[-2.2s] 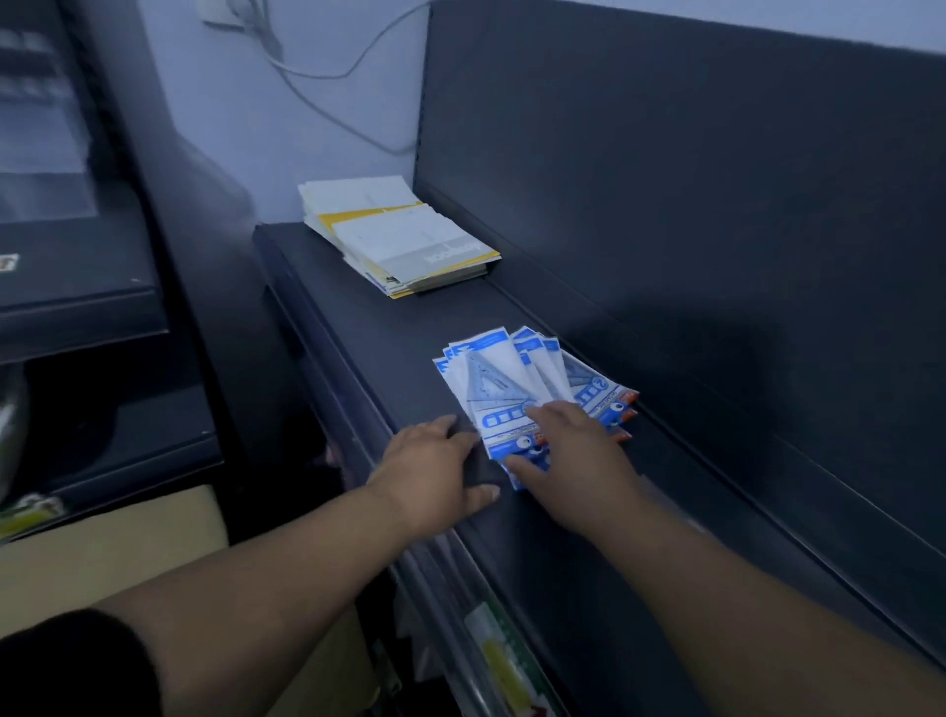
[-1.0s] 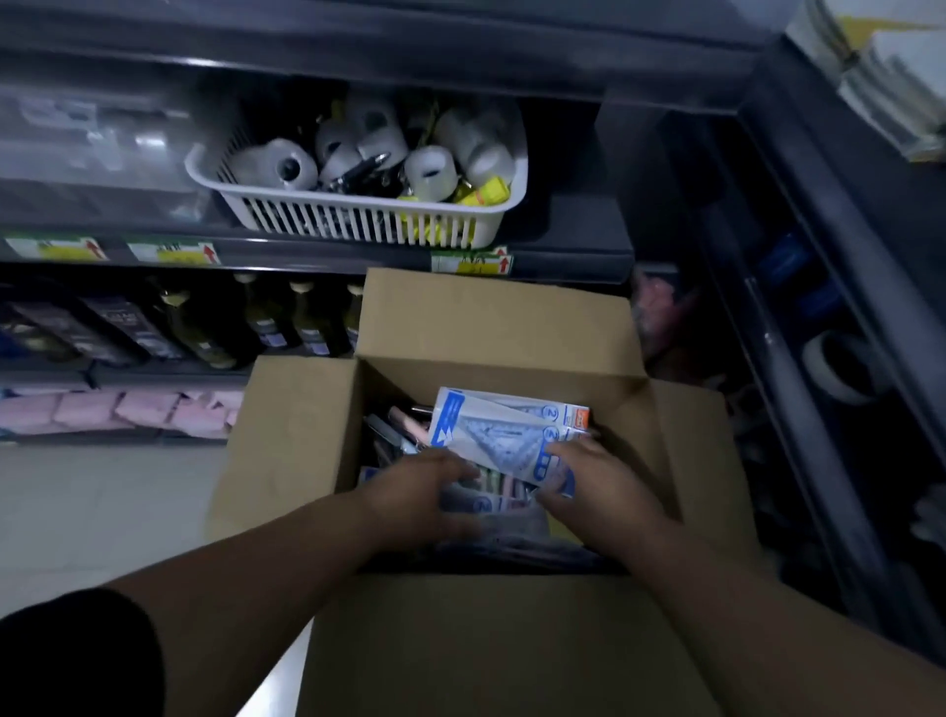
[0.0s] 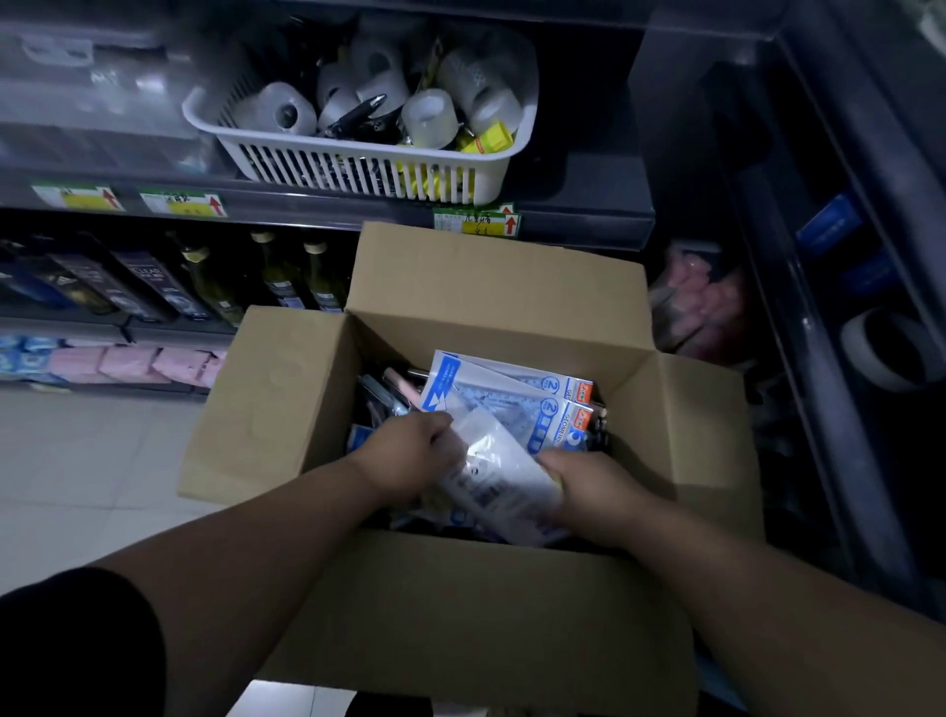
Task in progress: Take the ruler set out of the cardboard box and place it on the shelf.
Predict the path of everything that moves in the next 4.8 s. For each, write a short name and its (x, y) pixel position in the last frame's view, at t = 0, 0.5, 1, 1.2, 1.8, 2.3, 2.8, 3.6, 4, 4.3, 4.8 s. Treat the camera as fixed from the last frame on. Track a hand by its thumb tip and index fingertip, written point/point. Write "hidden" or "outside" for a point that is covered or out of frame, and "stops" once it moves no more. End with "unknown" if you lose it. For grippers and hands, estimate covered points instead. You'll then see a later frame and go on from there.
small bunch of blue set-square packs: (495, 476) (494, 408) (443, 418) (436, 426) (444, 436) (522, 415) (926, 374) outside outside outside outside
blue set-square pack: (510, 402) (510, 402) (525, 405) (517, 402) (511, 400) (634, 364) outside outside outside outside outside
left hand: (461, 437)/(444, 455) (465, 375)/(462, 386) (430, 418)/(428, 413) (410, 418)/(408, 411) (410, 431)/(396, 421) (480, 435)/(494, 424) (862, 413)/(866, 378) outside outside outside outside
right hand: (525, 510)/(526, 479) (510, 433)/(514, 424) (524, 425)/(513, 372) (534, 412)/(529, 371) (528, 421)/(539, 394) (662, 379)/(664, 369) outside outside outside outside outside

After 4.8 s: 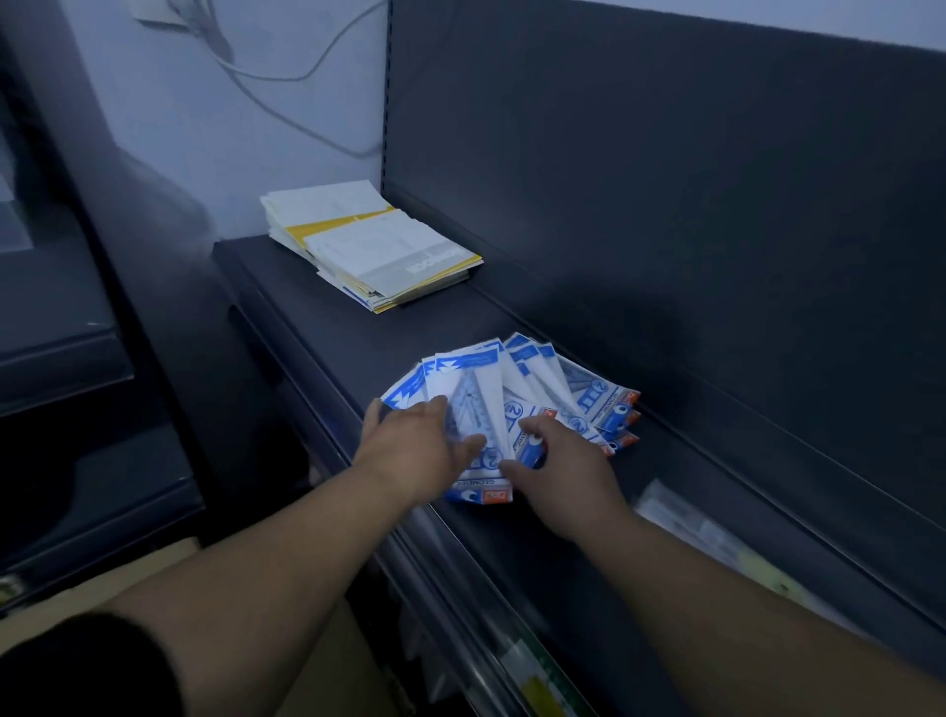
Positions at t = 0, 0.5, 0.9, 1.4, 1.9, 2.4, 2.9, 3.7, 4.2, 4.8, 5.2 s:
blue set-square pack: (488, 407) (509, 392) stops
single blue set-square pack: hidden hidden hidden hidden hidden outside outside outside (567, 666) (520, 494) (492, 476)
clear straight rulers with yellow labels: outside outside outside outside outside outside outside outside outside (819, 646) (765, 619)
left hand: (480, 431)/(444, 416) (484, 472)/(437, 454) outside outside outside outside outside outside (579, 697)/(572, 682) (545, 466)/(521, 461) (579, 478)/(587, 446)
right hand: (502, 457)/(521, 418) (554, 532)/(554, 494) outside/(410, 646) outside outside outside outside outside (792, 704)/(772, 701) (843, 641)/(819, 624) (787, 622)/(764, 604)

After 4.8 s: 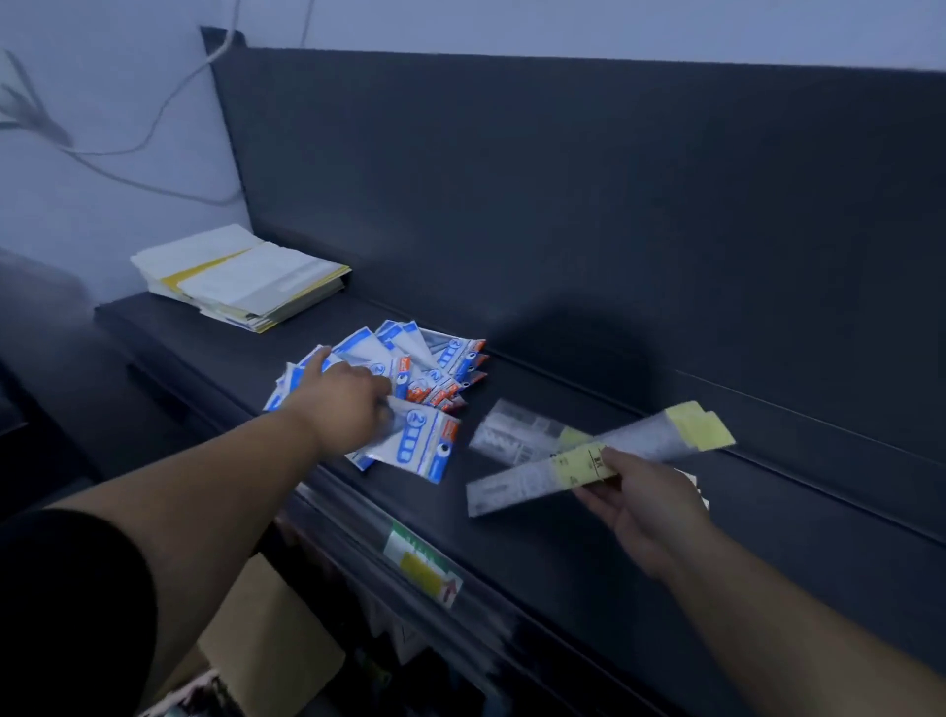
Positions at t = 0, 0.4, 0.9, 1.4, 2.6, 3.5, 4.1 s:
single blue set-square pack: (387, 432) (362, 425) stops
clear straight rulers with yellow labels: (591, 463) (569, 463) (581, 461) (582, 497) (612, 540) (612, 568) (622, 539)
stack of clear straight rulers with yellow labels: (554, 441) (554, 441) (554, 441) (554, 441) (617, 512) (617, 539) (624, 529)
left hand: (389, 400)/(376, 404) (421, 404)/(428, 381) (531, 446)/(560, 435) (551, 474)/(567, 415) (600, 540)/(586, 493) (572, 569)/(563, 516) (589, 546)/(573, 477)
right hand: (596, 451)/(586, 447) (574, 456)/(566, 453) (620, 484)/(623, 483) (604, 500)/(640, 435) (659, 560)/(666, 525) (653, 614)/(676, 566) (662, 566)/(674, 520)

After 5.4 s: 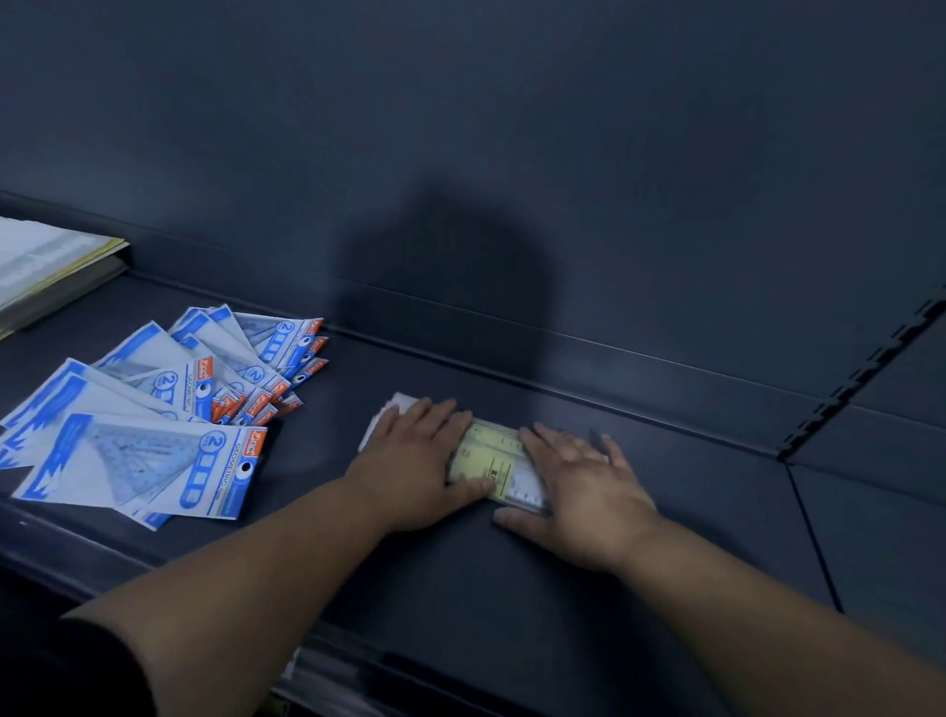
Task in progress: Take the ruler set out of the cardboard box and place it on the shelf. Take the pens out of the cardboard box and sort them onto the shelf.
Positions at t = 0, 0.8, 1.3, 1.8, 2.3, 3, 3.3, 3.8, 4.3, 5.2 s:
pile of blue set-square packs: (266, 347) (266, 347) (266, 347) (266, 347) (266, 347) (266, 347) (266, 347) (240, 341) (200, 357) (172, 346)
small bunch of blue set-square packs: (111, 399) (111, 399) (111, 399) (111, 399) (111, 399) (89, 410) (76, 410) (112, 404) (137, 385) hidden
blue set-square pack: (163, 368) (163, 368) (163, 368) (163, 368) (163, 368) (142, 367) (141, 366) (186, 367) (167, 357) hidden
single blue set-square pack: (143, 464) (143, 464) (143, 464) (143, 464) (167, 462) (99, 466) (101, 468) (109, 464) (135, 427) (152, 415)
clear straight rulers with yellow labels: (485, 470) (486, 503) (481, 516) (478, 527) hidden hidden hidden hidden hidden hidden
stack of clear straight rulers with yellow labels: (491, 444) (491, 452) (485, 464) (392, 472) stops
left hand: (493, 472)/(471, 398) (487, 480)/(472, 408) (544, 496)/(517, 425) (446, 532)/(413, 473) (87, 462)/(28, 412) (36, 427)/outside (68, 452)/(20, 414) (108, 448)/(44, 400) (154, 425)/(96, 377) (121, 421)/(127, 369)
right hand: (494, 505)/(524, 416) (531, 502)/(540, 439) (615, 502)/(602, 460) (550, 527)/(541, 466) (224, 473)/(232, 409) (98, 437)/(142, 357) (82, 445)/(142, 402) (152, 383)/(232, 312) (145, 368)/(190, 379) (171, 383)/(174, 332)

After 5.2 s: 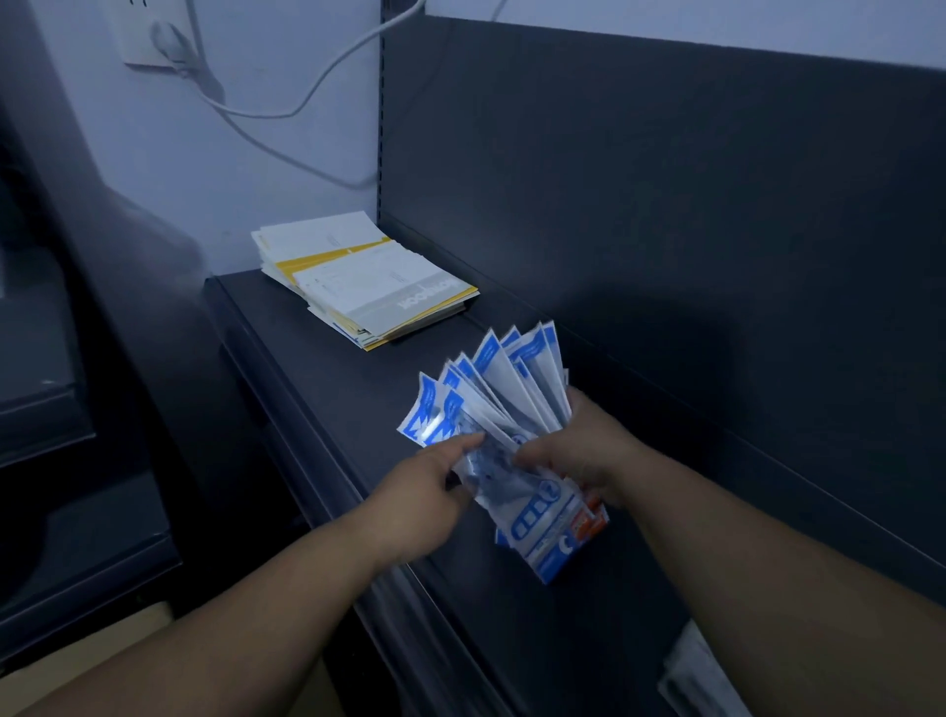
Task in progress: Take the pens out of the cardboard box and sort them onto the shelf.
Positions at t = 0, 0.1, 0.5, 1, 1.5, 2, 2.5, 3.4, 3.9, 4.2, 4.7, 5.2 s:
pile of blue set-square packs: (525, 421) (523, 409) (501, 424) (504, 436) (529, 449) (546, 453) (546, 450) (541, 451) (565, 452) stops
single blue set-square pack: (510, 495) (531, 491) (529, 590) (529, 590) (529, 590) (529, 590) (529, 590) (519, 614) (529, 634) (533, 643) (526, 599) (508, 548)
left hand: (471, 479)/(485, 429) (478, 473)/(497, 449) (490, 477)/(404, 357) (515, 481)/(451, 359) (500, 367)/(486, 372) (516, 379)/(502, 365) (536, 486)/(509, 411) (478, 543)/(431, 474) (481, 575)/(450, 490) (491, 580)/(461, 490) (495, 521)/(458, 456) (496, 476)/(474, 415)
right hand: (518, 460)/(527, 407) (533, 455)/(538, 392) (545, 482)/(514, 398) (508, 480)/(507, 410) (536, 502)/(553, 403) (541, 486)/(568, 442) (533, 467)/(589, 400) (485, 496)/(507, 430) (486, 548)/(522, 505) (485, 623)/(545, 589) (504, 542)/(531, 557) (524, 511)/(543, 440)

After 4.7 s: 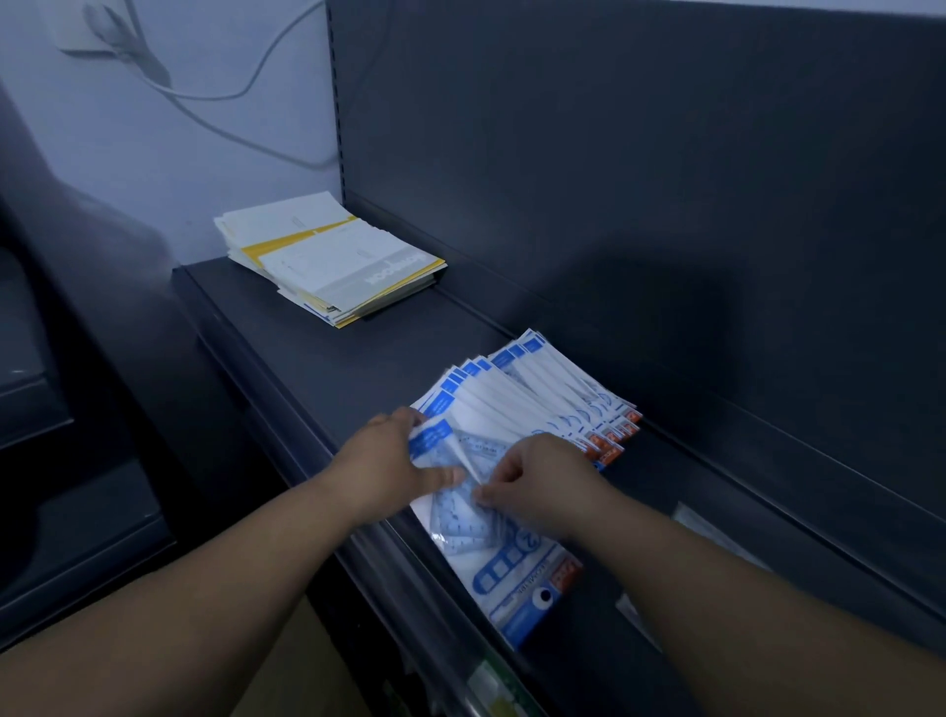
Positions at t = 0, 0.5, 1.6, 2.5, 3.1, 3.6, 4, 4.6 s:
pile of blue set-square packs: (532, 402) (530, 403) (500, 421) (491, 389) (491, 389) (491, 389) hidden hidden
single blue set-square pack: (491, 535) (477, 496) (413, 470) (420, 489) (420, 489) hidden hidden hidden
left hand: (464, 472)/(428, 418) (464, 432)/(442, 378) (549, 533)/(533, 433) outside outside outside outside outside
right hand: (472, 489)/(496, 500) (493, 463)/(510, 398) (553, 434)/(549, 400) outside/(508, 657) outside outside outside outside

